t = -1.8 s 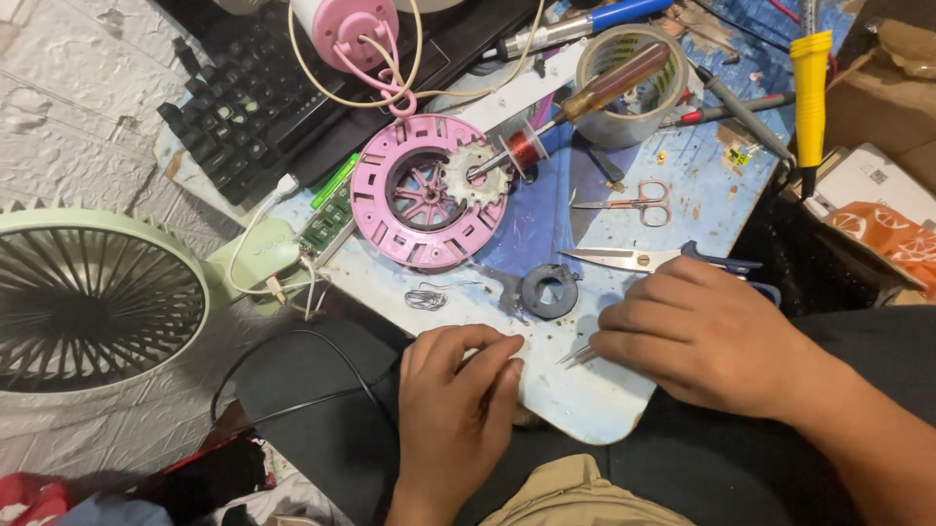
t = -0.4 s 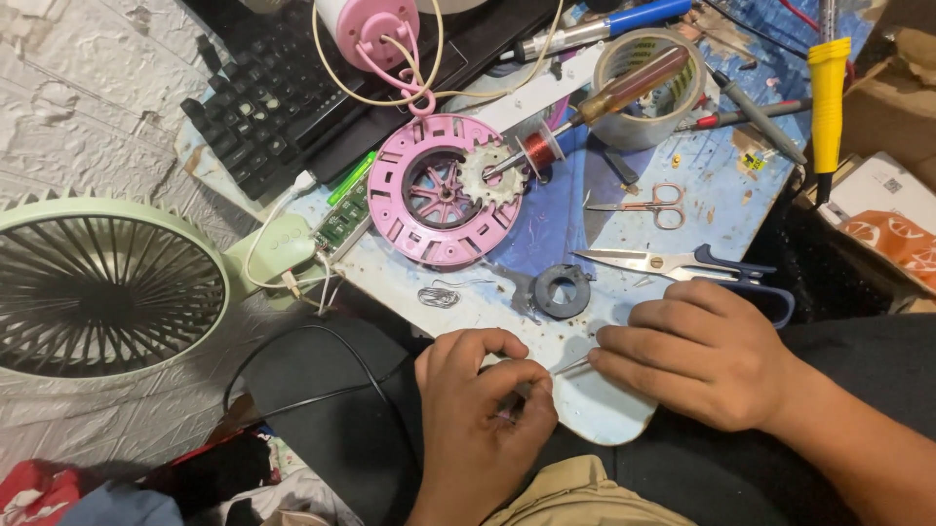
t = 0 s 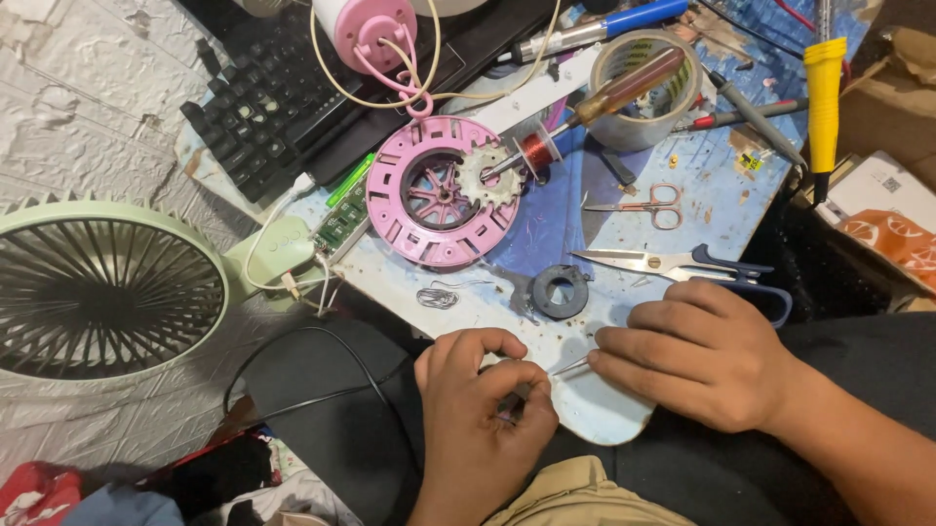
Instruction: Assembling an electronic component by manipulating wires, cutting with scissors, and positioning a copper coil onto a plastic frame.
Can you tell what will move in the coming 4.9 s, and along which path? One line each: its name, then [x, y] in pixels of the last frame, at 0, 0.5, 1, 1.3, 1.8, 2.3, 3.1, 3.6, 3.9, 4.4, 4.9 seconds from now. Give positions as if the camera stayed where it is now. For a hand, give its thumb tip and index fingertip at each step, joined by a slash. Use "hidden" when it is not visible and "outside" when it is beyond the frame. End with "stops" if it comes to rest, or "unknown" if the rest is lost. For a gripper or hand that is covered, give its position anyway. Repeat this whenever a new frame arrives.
metal tweezers: [576, 364] [578, 366] [586, 365] [586, 340] [614, 319] stops
short thin wire piece: [550, 376] [551, 377] [546, 377] [551, 360] [598, 337] [608, 322] [582, 257] [581, 257] [581, 259] [580, 262] [576, 268]
left hand: [541, 391]/[547, 396] [543, 390]/[548, 389] [532, 382]/[541, 382] [539, 370]/[547, 369] [589, 345]/[592, 337] [593, 322]/[594, 316] [565, 266]/[569, 255] [562, 267]/[569, 256] [565, 268]/[573, 257] [568, 271]/[573, 262] [559, 271]/[568, 268]
right hand: [628, 371]/[596, 354] [625, 374]/[597, 357] [614, 360]/[604, 352] [619, 341]/[600, 331] [611, 356]/[606, 316] [622, 314]/[619, 313] [600, 258]/[596, 259] [599, 264]/[590, 264] [595, 265]/[585, 260] [589, 266]/[585, 263] [593, 272]/[585, 237]

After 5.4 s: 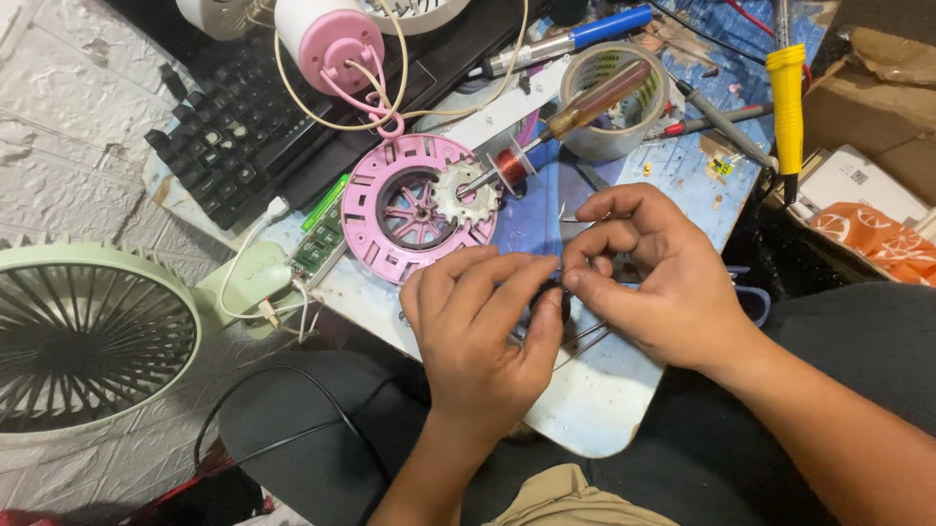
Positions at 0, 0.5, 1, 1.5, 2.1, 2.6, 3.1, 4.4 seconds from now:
left hand: [551, 291]/[553, 267] [556, 276]/[567, 274] [548, 272]/[549, 281] [539, 269]/[538, 281] [551, 277]/[547, 278] [532, 264]/[566, 265] [557, 276]/[557, 280] [550, 285]/[544, 290]
right hand: [575, 272]/[585, 217] [575, 275]/[593, 220] [575, 274]/[594, 216] [568, 280]/[570, 261] [570, 272]/[574, 273] [572, 280]/[578, 288] [570, 280]/[569, 284] [569, 273]/[571, 256]

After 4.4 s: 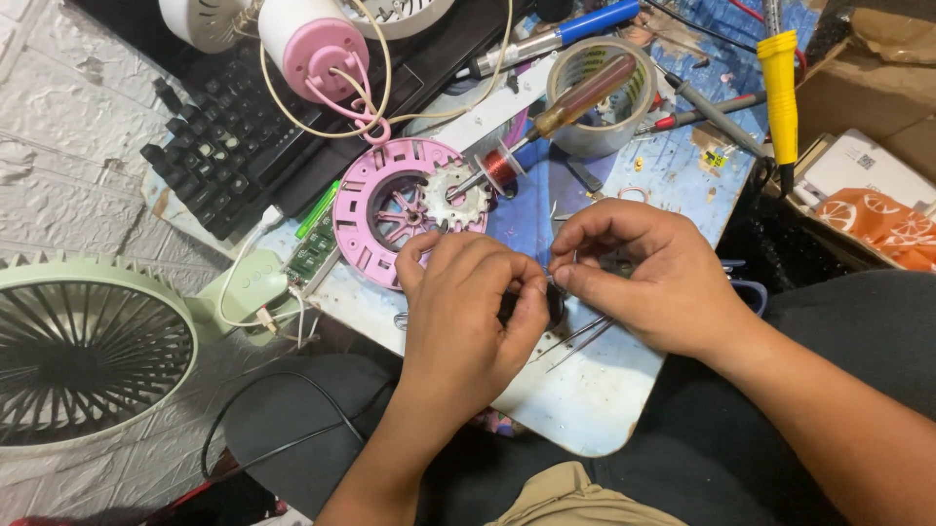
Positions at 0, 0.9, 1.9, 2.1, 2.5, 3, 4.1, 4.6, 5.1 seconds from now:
left hand: [537, 286]/[531, 291] [537, 292]/[529, 299] [545, 279]/[539, 272] [541, 276]/[541, 276] [539, 275]/[538, 279] [528, 274]/[529, 286] [536, 275]/[538, 285] [536, 275]/[539, 286] [537, 280]/[539, 278]
right hand: [557, 273]/[558, 256] [563, 282]/[556, 237] [572, 261]/[600, 217] [570, 264]/[602, 217] [566, 270]/[599, 221] [552, 284]/[557, 251] [563, 271]/[565, 253] [564, 272]/[564, 255] [568, 270]/[565, 246]

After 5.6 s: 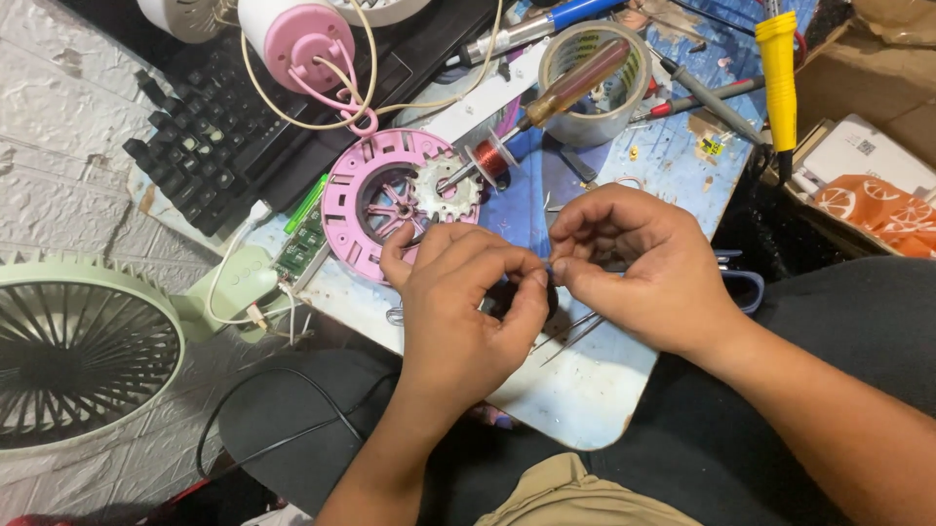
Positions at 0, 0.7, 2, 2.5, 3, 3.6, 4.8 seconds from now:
left hand: [538, 273]/[534, 284] [532, 274]/[541, 288] [546, 258]/[546, 258] [544, 266]/[553, 261] [526, 256]/[531, 269] [539, 258]/[539, 266] [528, 259]/[535, 274]
right hand: [560, 264]/[557, 240] [551, 271]/[546, 242] [562, 253]/[576, 204] [565, 259]/[575, 206] [549, 263]/[556, 215] [560, 257]/[579, 207] [560, 254]/[573, 205]

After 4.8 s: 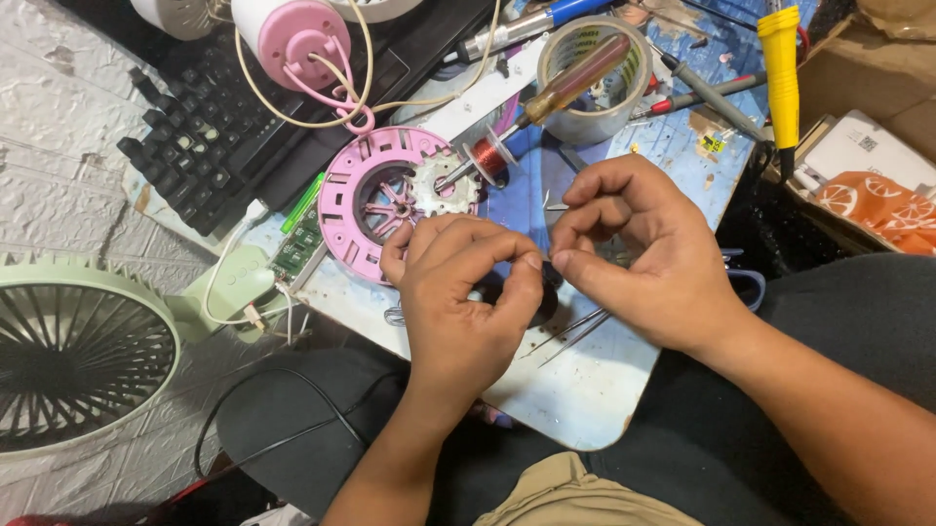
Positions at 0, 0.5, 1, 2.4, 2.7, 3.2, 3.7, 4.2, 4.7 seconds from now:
left hand: [527, 258]/[534, 274] [523, 262]/[534, 273] [543, 257]/[543, 265] [534, 258]/[536, 267] [529, 255]/[534, 269] [548, 264]/[550, 271] [526, 260]/[534, 269] [521, 260]/[529, 261] [505, 279]/[500, 239]

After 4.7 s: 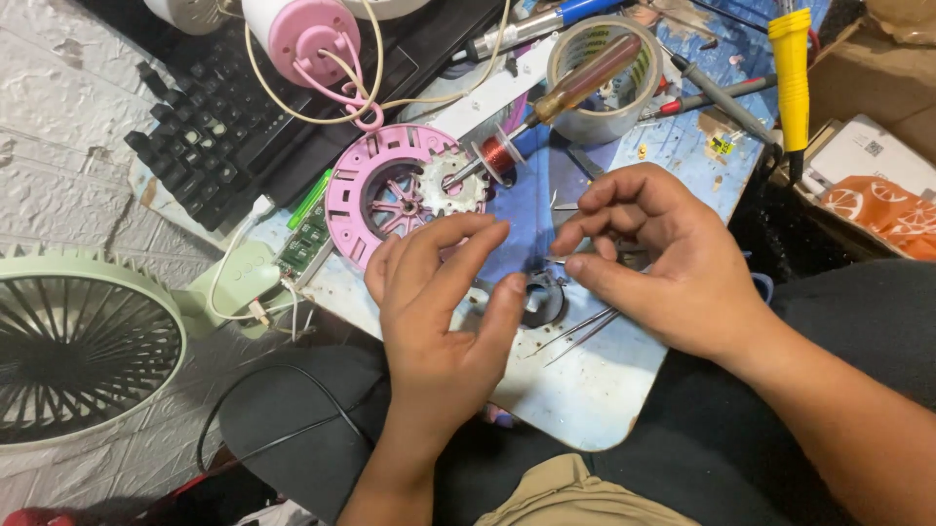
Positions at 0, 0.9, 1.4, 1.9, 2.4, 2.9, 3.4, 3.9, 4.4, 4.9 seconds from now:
short thin wire piece: [557, 262] [719, 194] [648, 225] [543, 267] [551, 264] [563, 259] [561, 263] [556, 262] stops
left hand: [514, 277]/[510, 238] [467, 335]/[473, 336] [481, 321]/[483, 311] [528, 291]/[516, 255] [532, 268]/[539, 262] [549, 263]/[559, 253] [547, 268]/[547, 268] [538, 267]/[541, 267] [525, 279]/[521, 251] [541, 268]/[536, 276]
right hand: [569, 262]/[587, 211] [729, 169]/[757, 168] [657, 227]/[658, 223] [555, 282]/[551, 253] [571, 264]/[565, 274] [572, 264]/[565, 274] [568, 265]/[565, 275] [562, 267]/[559, 274] stops

